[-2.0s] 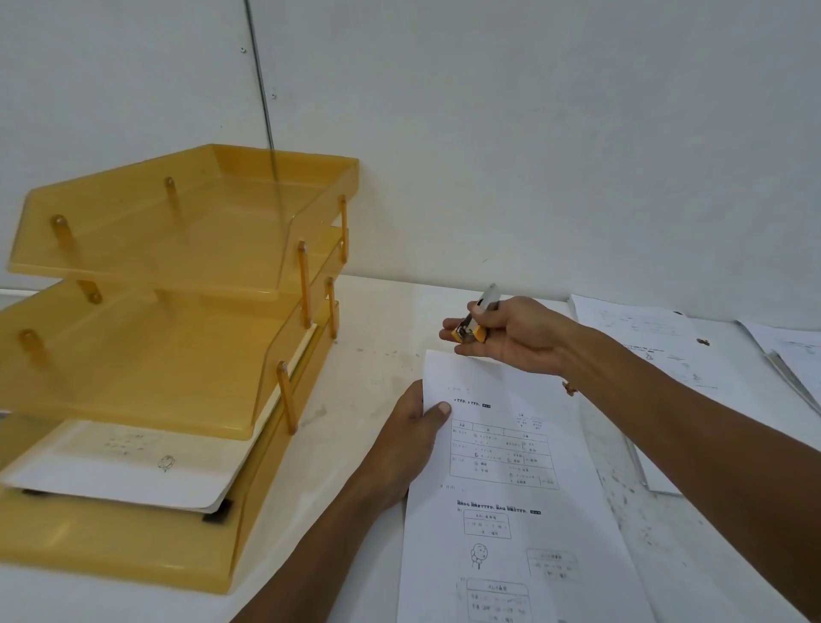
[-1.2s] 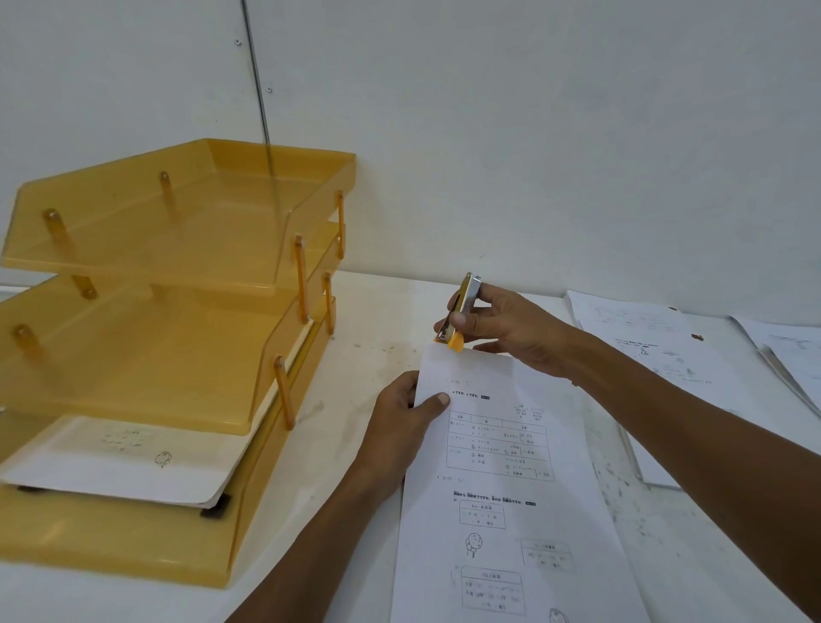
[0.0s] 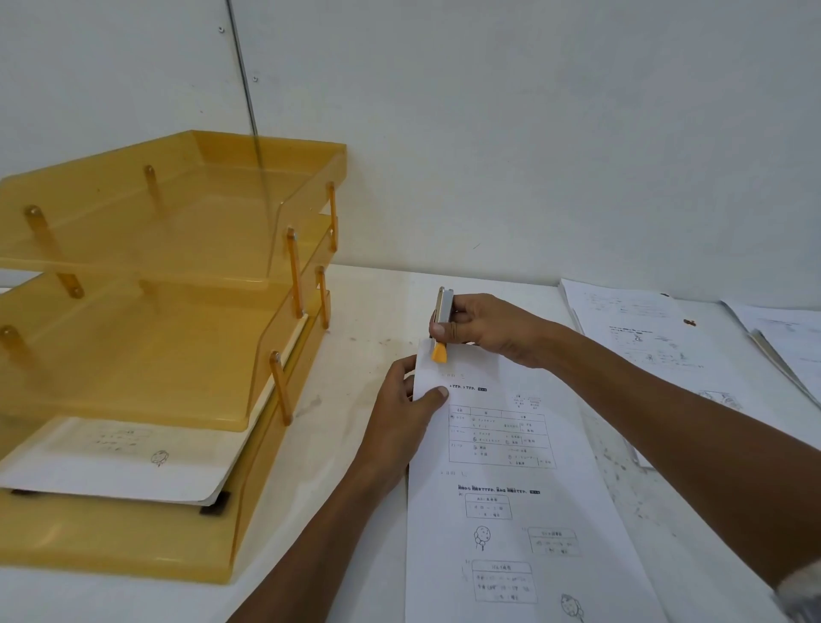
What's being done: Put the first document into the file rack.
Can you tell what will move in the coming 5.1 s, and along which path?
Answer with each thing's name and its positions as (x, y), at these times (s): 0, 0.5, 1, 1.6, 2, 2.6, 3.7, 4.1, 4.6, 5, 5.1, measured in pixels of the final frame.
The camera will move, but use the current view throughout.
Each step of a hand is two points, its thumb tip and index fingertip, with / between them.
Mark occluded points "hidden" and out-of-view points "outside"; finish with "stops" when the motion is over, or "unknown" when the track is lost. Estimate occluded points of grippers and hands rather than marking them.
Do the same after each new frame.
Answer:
silver and orange stapler: (441, 324) (433, 332) (434, 331) (531, 343) (539, 348) stops
paper document with printed tables: (511, 488) (513, 497) (511, 498) (505, 495) (507, 488) (567, 528) (422, 477) (346, 366) (183, 519) outside outside
left hand: (446, 381)/(429, 359) (441, 359)/(428, 373) (442, 370)/(423, 360) (424, 368)/(432, 368) (422, 357)/(437, 353) (506, 381)/(501, 340) (269, 421)/(283, 378) (181, 427)/(191, 383) outside outside outside
right hand: (429, 328)/(429, 328) (420, 342)/(423, 341) (419, 336)/(422, 336) (524, 349)/(539, 346) (426, 352)/(431, 366) (544, 373)/(514, 378) (497, 433)/(471, 410) (449, 384)/(422, 352) (268, 522)/(228, 498) outside outside/(69, 622)

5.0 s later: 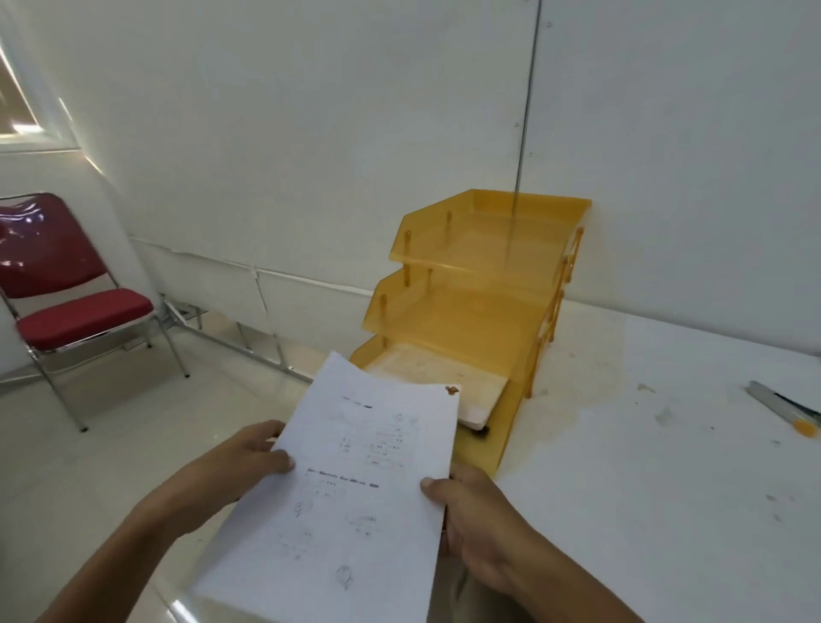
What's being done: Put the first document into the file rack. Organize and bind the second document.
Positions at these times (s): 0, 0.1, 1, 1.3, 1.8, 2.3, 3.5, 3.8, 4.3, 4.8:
paper document with printed tables: (357, 478) (368, 465) (429, 386) (439, 379) (441, 382) (437, 386) (547, 341) stops
left hand: (292, 465)/(303, 447) (307, 446)/(317, 433) (369, 418)/(412, 394) (395, 394)/(429, 373) (415, 399)/(435, 382) (421, 402)/(443, 389) outside outside outside outside
right hand: (426, 481)/(409, 465) (433, 470)/(416, 455) (451, 408)/(444, 400) (442, 425)/(432, 433) (465, 420)/(460, 419) (442, 434)/(460, 410) outside outside outside outside

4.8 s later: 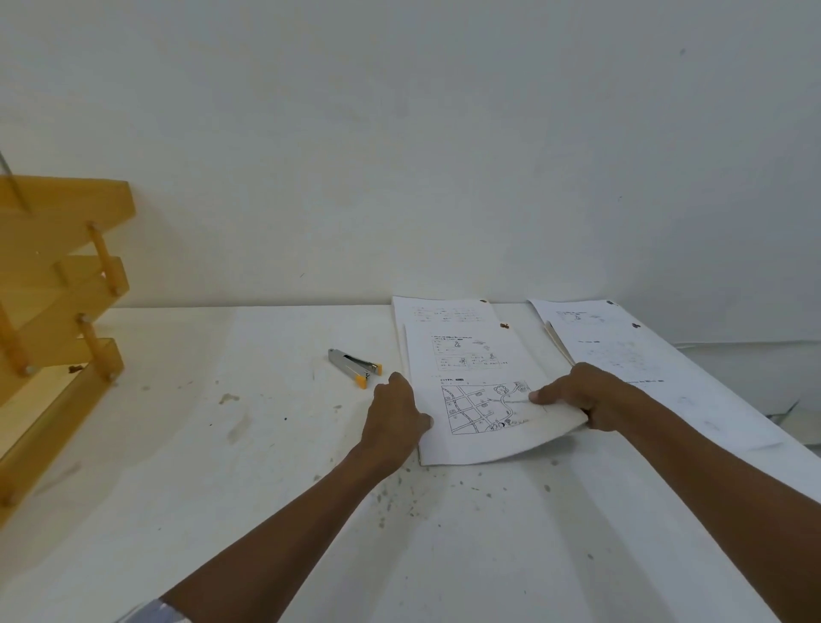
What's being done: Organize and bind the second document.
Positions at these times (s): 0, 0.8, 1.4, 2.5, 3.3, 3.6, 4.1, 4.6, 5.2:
paper document with printed map: (480, 383) (471, 346) (297, 270) (190, 381) (204, 370) (216, 355) (209, 364) (215, 374) (235, 508)
left hand: (430, 414)/(406, 391) (423, 357)/(428, 359) (240, 315)/(253, 292) (133, 325)/(162, 305) (87, 325)/(81, 296) (139, 326)/(160, 303) (147, 364)/(157, 346) (156, 385)/(163, 355) (186, 407)/(204, 404)
right hand: (527, 406)/(547, 394) (531, 356)/(530, 342) (363, 316)/(360, 284) (331, 404)/(311, 385) (350, 365)/(345, 342) (376, 309)/(368, 286) (352, 370)/(353, 347) (363, 380)/(360, 359) (285, 387)/(286, 386)

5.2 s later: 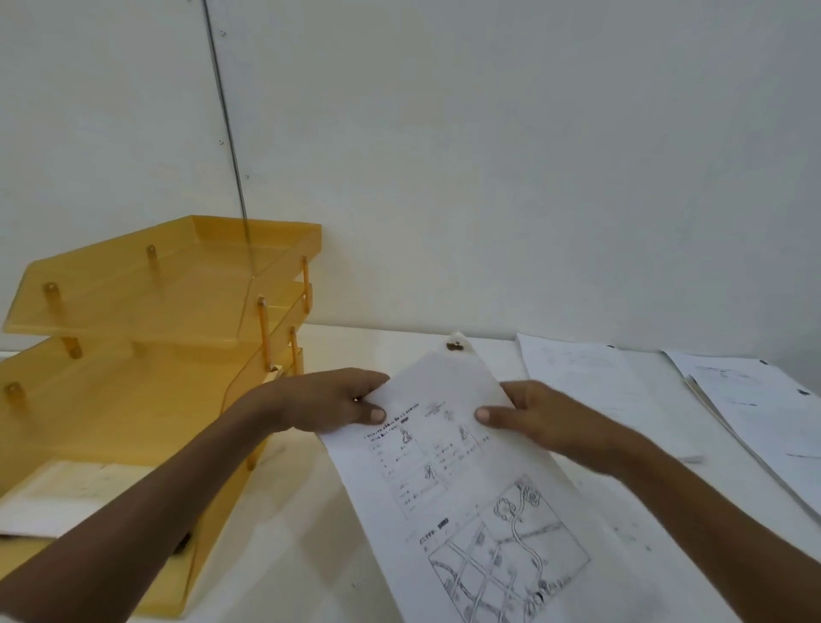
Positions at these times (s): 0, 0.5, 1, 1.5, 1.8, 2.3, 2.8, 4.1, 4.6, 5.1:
paper document with printed map: (468, 501) (459, 521) (461, 527) (461, 531) (461, 533) (461, 534) (464, 532) (461, 514) (462, 513) (459, 508)
left hand: (386, 413)/(395, 412) (394, 427)/(398, 403) (401, 431)/(399, 400) (403, 431)/(387, 400) (397, 425)/(385, 398) (392, 424)/(387, 406) (398, 434)/(411, 420) (407, 442)/(406, 417) (424, 431)/(411, 428) (404, 439)/(403, 411)
right hand: (474, 408)/(465, 407) (498, 464)/(480, 460) (434, 409)/(421, 381) (399, 416)/(398, 409) (401, 416)/(399, 412) (400, 414)/(399, 413) (390, 420)/(374, 406) (374, 403)/(382, 409) (374, 401)/(375, 407) (369, 403)/(389, 400)

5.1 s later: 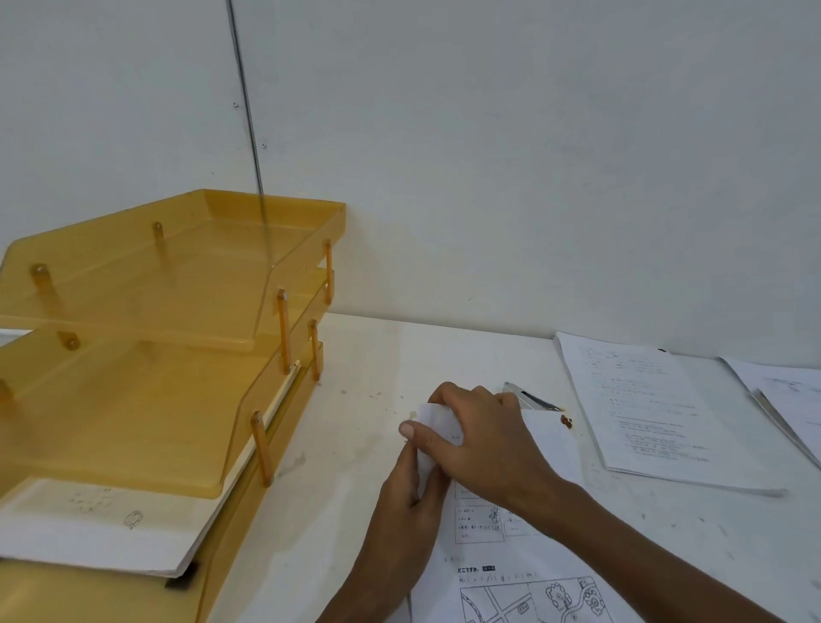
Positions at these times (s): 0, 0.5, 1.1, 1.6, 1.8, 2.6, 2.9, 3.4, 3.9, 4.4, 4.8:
silver and orange stapler: (531, 398) (531, 398) (531, 398) (531, 398) (531, 398) (531, 398) (524, 402) (458, 387) (444, 411) (445, 413) (438, 421)
paper document with printed map: (513, 552) (507, 541) (513, 553) (510, 555) (515, 549) (517, 572) (518, 573) (518, 580) (522, 578) (525, 580) (526, 588)
left hand: (443, 460)/(444, 429) (437, 451)/(428, 405) (435, 452)/(426, 397) (428, 432)/(422, 405) (447, 447)/(437, 418) (447, 477)/(464, 468) (445, 477)/(463, 467) (449, 476)/(465, 465) (446, 476)/(463, 463) (447, 472)/(460, 454) (455, 440)/(456, 436)
right hand: (406, 420)/(426, 413) (505, 371)/(548, 326) (561, 469)/(540, 457) (555, 471)/(540, 455) (558, 468)/(544, 451) (555, 381)/(553, 385) (531, 420)/(540, 408) (445, 385)/(444, 381) (441, 407)/(435, 406) (437, 410)/(433, 408) (430, 420)/(425, 417)

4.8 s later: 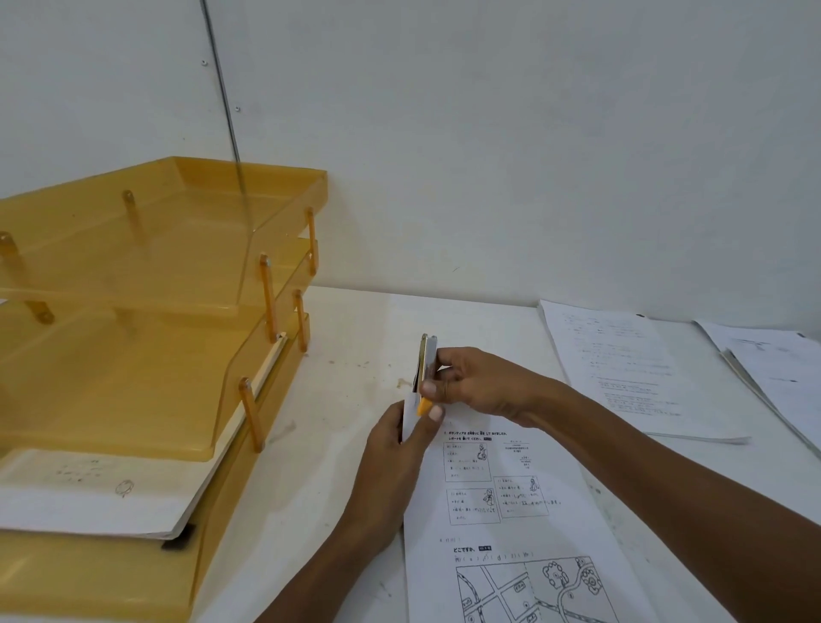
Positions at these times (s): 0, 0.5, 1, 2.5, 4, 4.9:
silver and orange stapler: (426, 371) (420, 373) (489, 351) hidden (488, 390) (488, 390)
paper document with printed map: (511, 532) (505, 528) (508, 539) (491, 598) (170, 548) outside
left hand: (442, 400)/(444, 397) (430, 401)/(436, 404) (424, 413)/(428, 412) (440, 439)/(457, 382) outside outside
right hand: (418, 383)/(413, 381) (414, 384)/(409, 383) (488, 368)/(501, 363) (468, 404)/(464, 383) (279, 587)/(271, 533) outside

